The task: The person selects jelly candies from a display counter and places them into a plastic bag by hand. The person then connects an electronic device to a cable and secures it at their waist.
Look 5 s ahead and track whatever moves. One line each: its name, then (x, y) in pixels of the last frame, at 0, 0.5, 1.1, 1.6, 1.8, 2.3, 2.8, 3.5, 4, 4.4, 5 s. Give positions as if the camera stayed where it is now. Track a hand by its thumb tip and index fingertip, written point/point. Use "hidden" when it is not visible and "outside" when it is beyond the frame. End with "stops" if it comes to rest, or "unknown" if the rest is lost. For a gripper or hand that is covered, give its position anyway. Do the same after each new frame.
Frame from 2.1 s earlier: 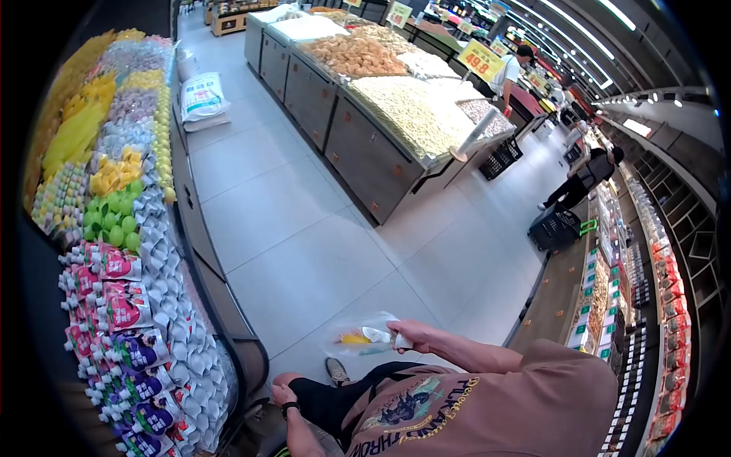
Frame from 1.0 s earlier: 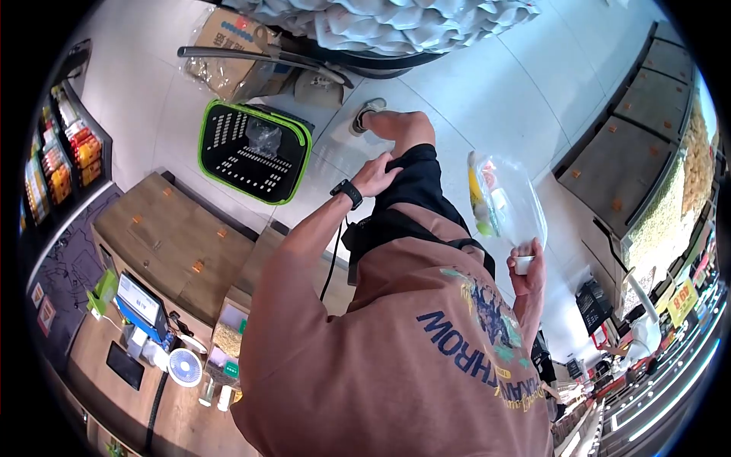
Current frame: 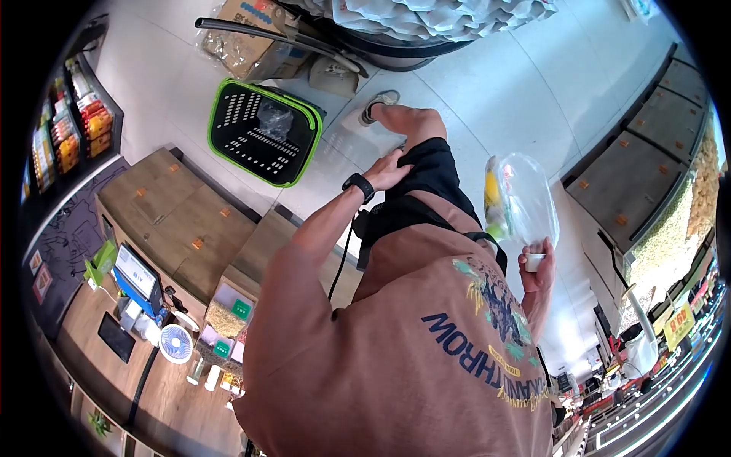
clear plastic bag of jelly candies: (520, 200) (518, 200) (510, 204) (511, 206) (509, 202) (510, 201) (511, 203) (502, 195) (510, 199) stops
white jelly cup: (535, 262) (529, 262) (522, 264) stops
left hand: (413, 165)/(404, 152) (426, 139)/(414, 127) (409, 117)/(397, 98) (405, 111)/(400, 101) (408, 113)/(402, 102) (404, 111)/(395, 101) (414, 117)/(404, 106) (420, 128)/(417, 119) (418, 119)/(412, 111) stops
right hand: (547, 236)/(541, 246) (543, 240)/(537, 248) (535, 243)/(528, 250) (535, 241)/(528, 249) (537, 241)/(528, 247) (535, 238)/(528, 246) (534, 242)/(527, 250) (530, 232)/(524, 239) (533, 237)/(527, 245) stops

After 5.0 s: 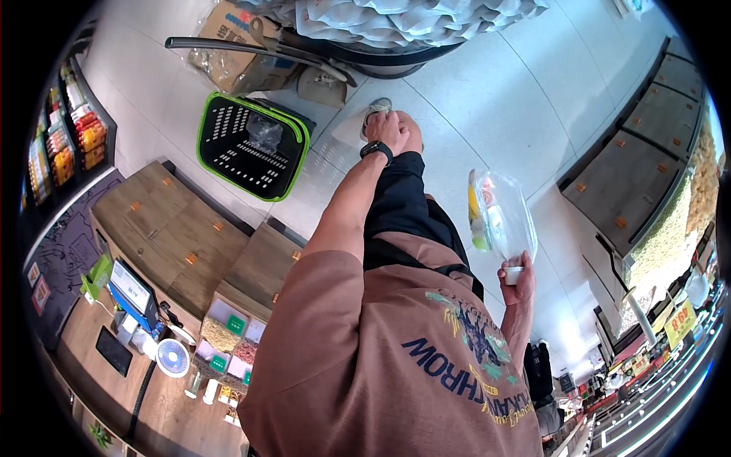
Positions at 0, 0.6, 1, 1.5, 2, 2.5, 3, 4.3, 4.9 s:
clear plastic bag of jelly candies: (500, 213) (501, 212) (498, 213) (499, 216) (502, 219) (498, 217) (496, 212) (492, 193) (492, 193)
white jelly cup: (513, 274) (513, 273) (512, 274) (514, 276) (511, 274) (510, 274) (509, 272) (511, 256) (510, 258)
left hand: (402, 127)/(394, 119) (405, 123)/(391, 112) (408, 125)/(396, 111) (402, 125)/(393, 115) (387, 159)/(373, 163) (391, 132)/(378, 130) (395, 124)/(380, 123) (379, 119)/(377, 120) (388, 115)/(384, 114)
right hand: (526, 252)/(519, 257) (526, 251)/(520, 257) (526, 251)/(519, 258) (526, 254)/(518, 259) (524, 251)/(517, 259) (522, 252)/(516, 259) (522, 248)/(515, 256) (523, 231)/(513, 235) (522, 231)/(516, 242)

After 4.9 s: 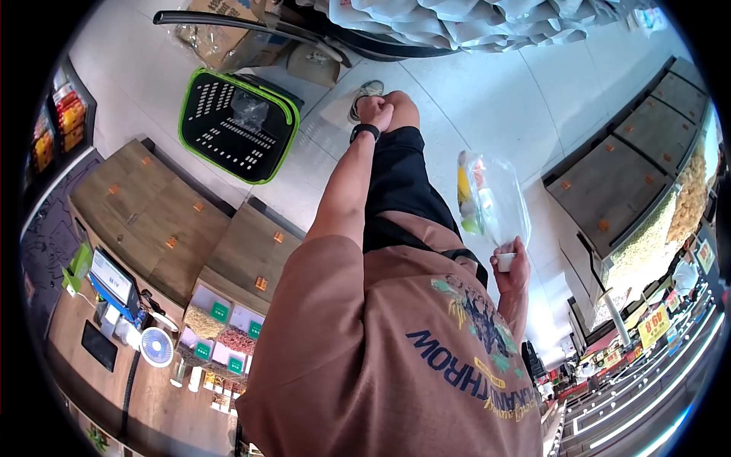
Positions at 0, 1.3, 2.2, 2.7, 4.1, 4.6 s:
clear plastic bag of jelly candies: (492, 198) (512, 204) (550, 271) (557, 271) (669, 152) (709, 150)
white jelly cup: (505, 262) (516, 258) (535, 304) (546, 310) (701, 207) (703, 179)
left hand: (390, 105)/(384, 102) (385, 95)/(380, 88) (527, 170)/(532, 158) (565, 230)/(559, 235) (667, 130)/(667, 144) (710, 131)/(709, 141)
right hand: (518, 237)/(512, 247) (530, 238)/(522, 243) (562, 286)/(546, 288) (569, 296)/(556, 300) (707, 209)/(709, 198) (707, 176)/(705, 171)

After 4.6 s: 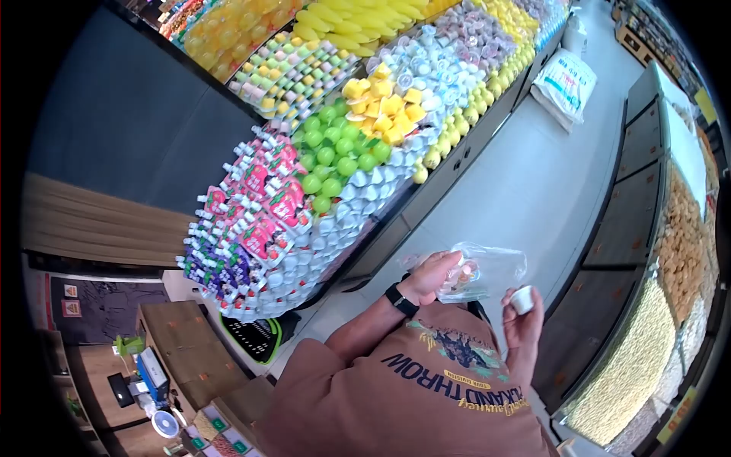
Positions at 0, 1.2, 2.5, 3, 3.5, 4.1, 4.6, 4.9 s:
clear plastic bag of jelly candies: (477, 272) (572, 123) (603, 49) (588, 37) (585, 20) (576, 14) stops
white jelly cup: (522, 300) (592, 130) (611, 50) (588, 20) (572, 1) outside outside hidden
left hand: (461, 253)/(474, 261) (560, 108)/(567, 116) (595, 42)/(602, 48) (580, 33)/(585, 36) (579, 18)/(580, 20) stops
right hand: (536, 288)/(522, 288) (597, 126)/(591, 125) (612, 48)/(609, 49) (589, 18)/(586, 19) outside outside outside outside

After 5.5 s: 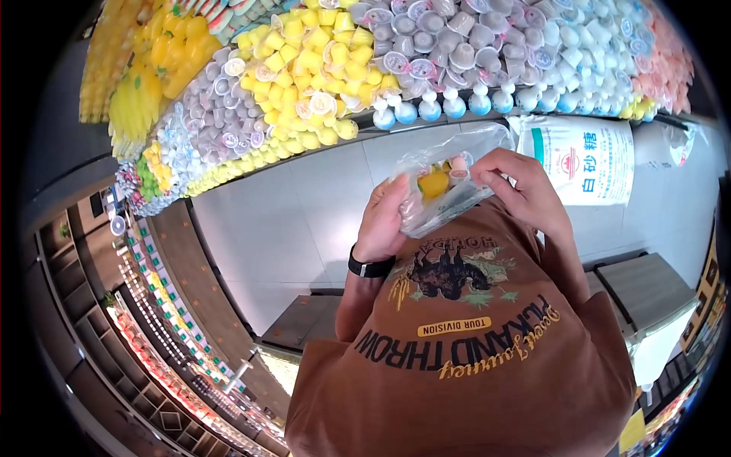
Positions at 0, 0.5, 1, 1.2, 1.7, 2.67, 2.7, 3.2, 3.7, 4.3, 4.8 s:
clear plastic bag of jelly candies: (445, 177) (406, 200) (395, 208) (402, 206) (401, 213) (407, 203) (408, 201) (429, 194) (471, 177) (488, 170) (497, 176)
pink jelly cup: (458, 170) hidden hidden hidden hidden (404, 177) (406, 177) (557, 115) (669, 77) hidden hidden
left hand: (400, 176)/(424, 172) (363, 204)/(387, 198) (359, 209)/(380, 210) (366, 208)/(383, 216) (363, 207)/(386, 204) (365, 190)/(385, 187) (365, 189)/(385, 186) (376, 183)/(395, 180) (417, 169)/(432, 168) (433, 172)/(441, 189) (443, 167)/(446, 188)
right hand: (485, 175)/(478, 170) (413, 193)/(399, 188) (406, 188)/(413, 184) (409, 191)/(418, 190) (393, 192)/(399, 186) (411, 172)/(397, 167) (412, 173)/(398, 167) (563, 116)/(555, 99) (668, 70)/(671, 72) unknown

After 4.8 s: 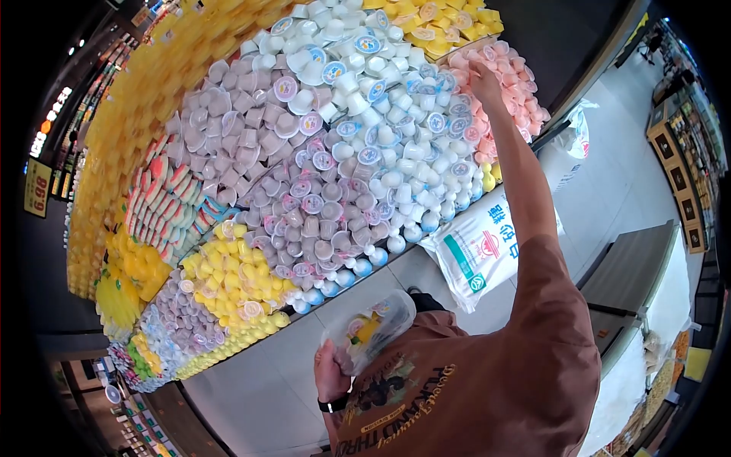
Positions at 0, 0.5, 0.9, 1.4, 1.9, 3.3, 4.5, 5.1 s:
clear plastic bag of jelly candies: (369, 329) (358, 328) (361, 333) (363, 347) (364, 341) (302, 365) (290, 363) (312, 364)
purple jelly cup: hidden hidden (357, 315) (350, 332) hidden (272, 215) hidden hidden
left hand: (327, 341)/(334, 353) (324, 338)/(335, 336) (329, 346)/(340, 338) (336, 347)/(347, 338) (334, 349)/(346, 347) (281, 372)/(289, 363) (278, 366)/(288, 357) (276, 372)/(286, 363)
right hand: (473, 73)/(470, 62) (477, 79)/(473, 73) (393, 294)/(385, 298) (388, 319)/(378, 326) (363, 322)/(363, 318) (271, 216)/(265, 210) (296, 351)/(294, 352) (315, 360)/(316, 359)

